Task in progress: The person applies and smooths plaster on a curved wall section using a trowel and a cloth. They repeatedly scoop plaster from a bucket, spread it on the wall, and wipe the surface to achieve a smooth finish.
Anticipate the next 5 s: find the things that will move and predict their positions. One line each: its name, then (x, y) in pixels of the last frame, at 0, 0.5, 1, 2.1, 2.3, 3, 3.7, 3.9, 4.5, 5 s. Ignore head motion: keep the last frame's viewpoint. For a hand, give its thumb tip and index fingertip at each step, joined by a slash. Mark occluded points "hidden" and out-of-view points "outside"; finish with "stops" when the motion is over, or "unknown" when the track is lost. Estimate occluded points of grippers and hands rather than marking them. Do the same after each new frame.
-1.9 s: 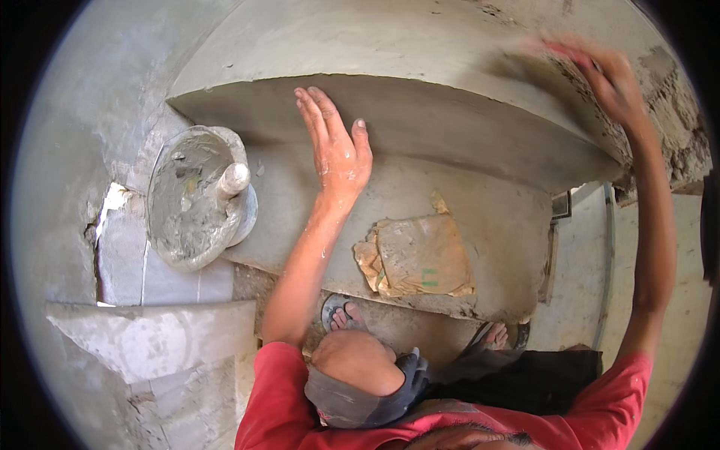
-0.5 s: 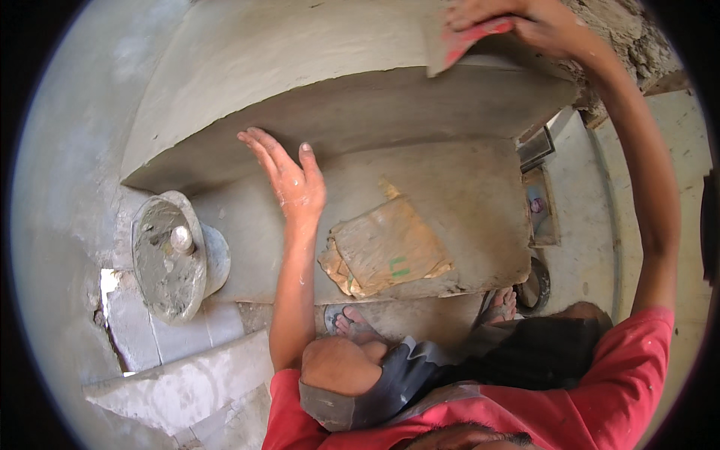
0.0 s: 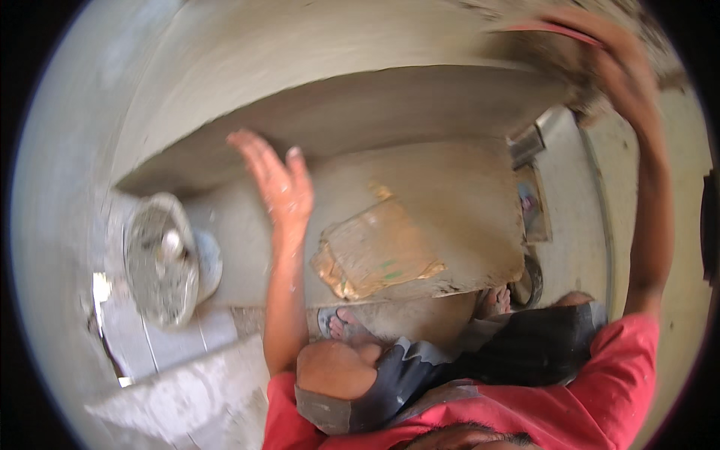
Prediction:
red plastic plastering scraper: (542, 33) (273, 156) (313, 119) (214, 136) (284, 110) (422, 117) (439, 105) (506, 113) (168, 146) (240, 85)
left hand: (295, 151)/(244, 130) (258, 163)/(218, 159) (225, 159)/(192, 153) (239, 168)/(202, 154) (245, 162)/(207, 148) (253, 155)/(216, 142) (254, 151)/(213, 138) (258, 144)/(215, 135) (262, 152)/(220, 137) (264, 149)/(220, 137)
right hand: (577, 28)/(534, 5) (306, 168)/(291, 152) (321, 131)/(317, 116) (232, 141)/(232, 132) (304, 117)/(306, 106) (442, 145)/(440, 130) (453, 116)/(453, 106) (526, 125)/(518, 107) (189, 129)/(167, 131) (293, 60)/(236, 79)

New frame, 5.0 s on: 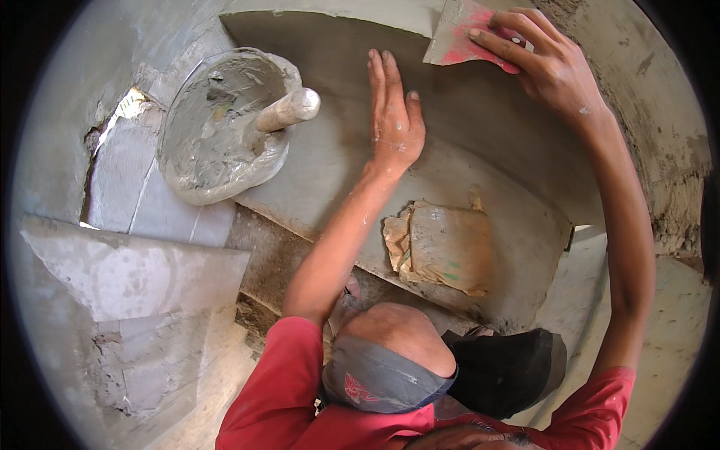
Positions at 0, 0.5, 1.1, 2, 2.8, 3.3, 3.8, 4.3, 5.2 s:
red plastic plastering scraper: (466, 36) (573, 118) (359, 12) (593, 109) (565, 106) (581, 116) (544, 124) (536, 129) (608, 228)
left hand: (412, 94)/(385, 53) (417, 92)/(383, 53) (391, 104)/(359, 69) (440, 81)/(391, 42) (455, 92)/(397, 48) (449, 94)/(393, 50) (428, 95)/(377, 57) (440, 96)/(390, 55) (434, 101)/(395, 61)
right hand: (517, 59)/(475, 30) (606, 151)/(590, 119) (398, 50)/(370, 32) (604, 146)/(601, 118) (593, 136)/(575, 108) (596, 155)/(600, 130) (557, 145)/(561, 133) (540, 159)/(543, 143) (606, 244)/(611, 235)

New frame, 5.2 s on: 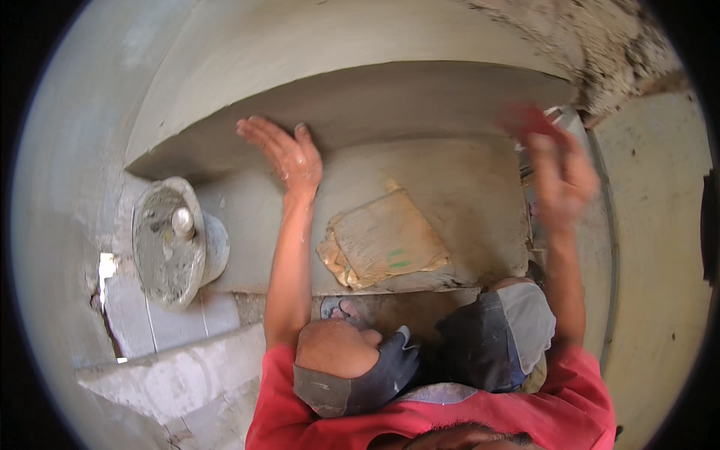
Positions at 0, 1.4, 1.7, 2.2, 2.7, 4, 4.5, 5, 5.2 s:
red plastic plastering scraper: (529, 121) (572, 141) (248, 134) (183, 251) (182, 262) (485, 108) (521, 99) (528, 95) (469, 112)
left hand: (304, 125)/(251, 119) (353, 128)/(316, 97) (363, 130)/(327, 92) (372, 130)/(356, 94) (366, 131)/(354, 92) (363, 136)/(371, 108) stops
right hand: (538, 139)/(539, 126) (584, 146)/(583, 143) (250, 120)/(240, 98) (168, 259)/(173, 238) (171, 270)/(174, 244) (481, 131)/(509, 109) (492, 130)/(515, 103) (495, 131)/(521, 106) (474, 136)/(494, 102)

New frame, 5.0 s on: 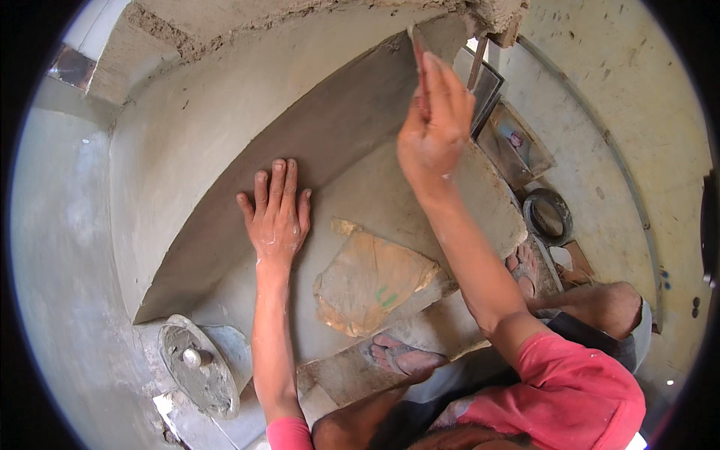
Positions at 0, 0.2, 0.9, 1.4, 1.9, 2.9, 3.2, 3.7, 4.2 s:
red plastic plastering scraper: (420, 58) (371, 119) (364, 99) (350, 146) (358, 109) (171, 333) (201, 392) (200, 390) (366, 135)
left hand: (303, 193)/(288, 162) (303, 192)/(288, 162) (302, 191)/(292, 161) (303, 191)/(290, 161) (304, 192)/(292, 160) (300, 202)/(276, 174) (308, 190)/(281, 171) (312, 192)/(272, 163) (290, 203)/(257, 180)
right hand: (411, 118)/(418, 76) (393, 137)/(386, 93) (382, 137)/(379, 94) (375, 156)/(364, 118) (378, 146)/(379, 103) (192, 336)/(170, 330) (199, 390)/(197, 380) (190, 391)/(188, 379) (385, 156)/(373, 120)

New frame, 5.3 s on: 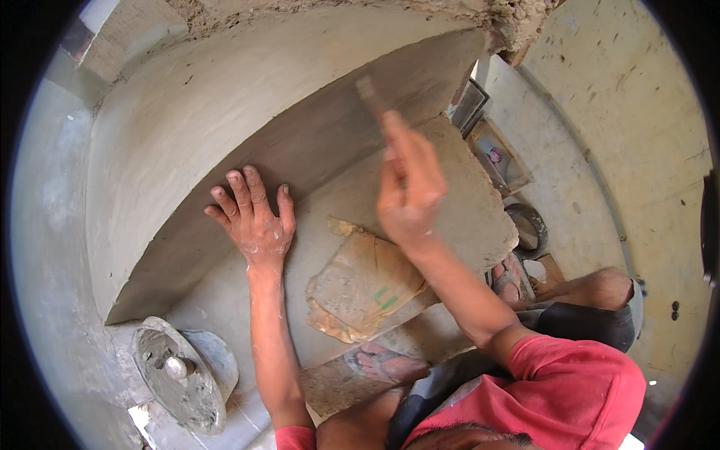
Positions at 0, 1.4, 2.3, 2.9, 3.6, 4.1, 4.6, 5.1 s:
red plastic plastering scraper: (375, 103) (424, 75) (432, 79) (297, 160) (270, 200) (125, 371) (196, 392) (180, 396)
left hand: (280, 188)/(249, 164) (263, 204)/(225, 187) (252, 217)/(207, 204) (242, 225)/(197, 216) (235, 236)/(188, 230) (229, 250)/(192, 245) (238, 228)/(202, 229) (237, 235)/(192, 235)
right hand: (390, 147)/(400, 103) (399, 122)/(416, 84) (414, 117)/(429, 84) (321, 198)/(289, 166) (300, 224)/(257, 199) (138, 386)/(129, 362) (185, 394)/(177, 376) (168, 395)/(172, 384)

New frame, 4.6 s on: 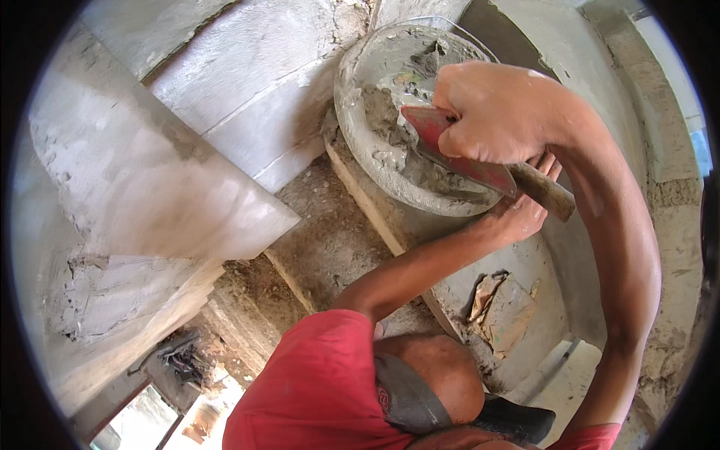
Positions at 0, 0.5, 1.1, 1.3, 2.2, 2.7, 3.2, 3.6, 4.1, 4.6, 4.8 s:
red plastic plastering scraper: (456, 155) (481, 143) (607, 126) (590, 116) (602, 149) (591, 115) (622, 125) (570, 73) (609, 105) (587, 160) (580, 124)
left hand: (543, 205)/(550, 172) (543, 207)/(553, 166) (555, 166)/(551, 117) (556, 166)/(556, 119) (559, 166)/(558, 121) (554, 164)/(558, 122) (557, 164)/(559, 119) (557, 160)/(552, 112) (556, 161)/(552, 115) (539, 176)/(525, 131) (537, 176)/(526, 130)
right hand: (464, 140)/(476, 128) (503, 134)/(495, 135) (622, 155)/(616, 122) (608, 144)/(597, 108) (619, 162)/(603, 135) (615, 124)/(594, 108) (641, 147)/(626, 124) (590, 87)/(568, 58) (626, 128)/(606, 92) (572, 195)/(568, 155) (569, 172)/(567, 136)

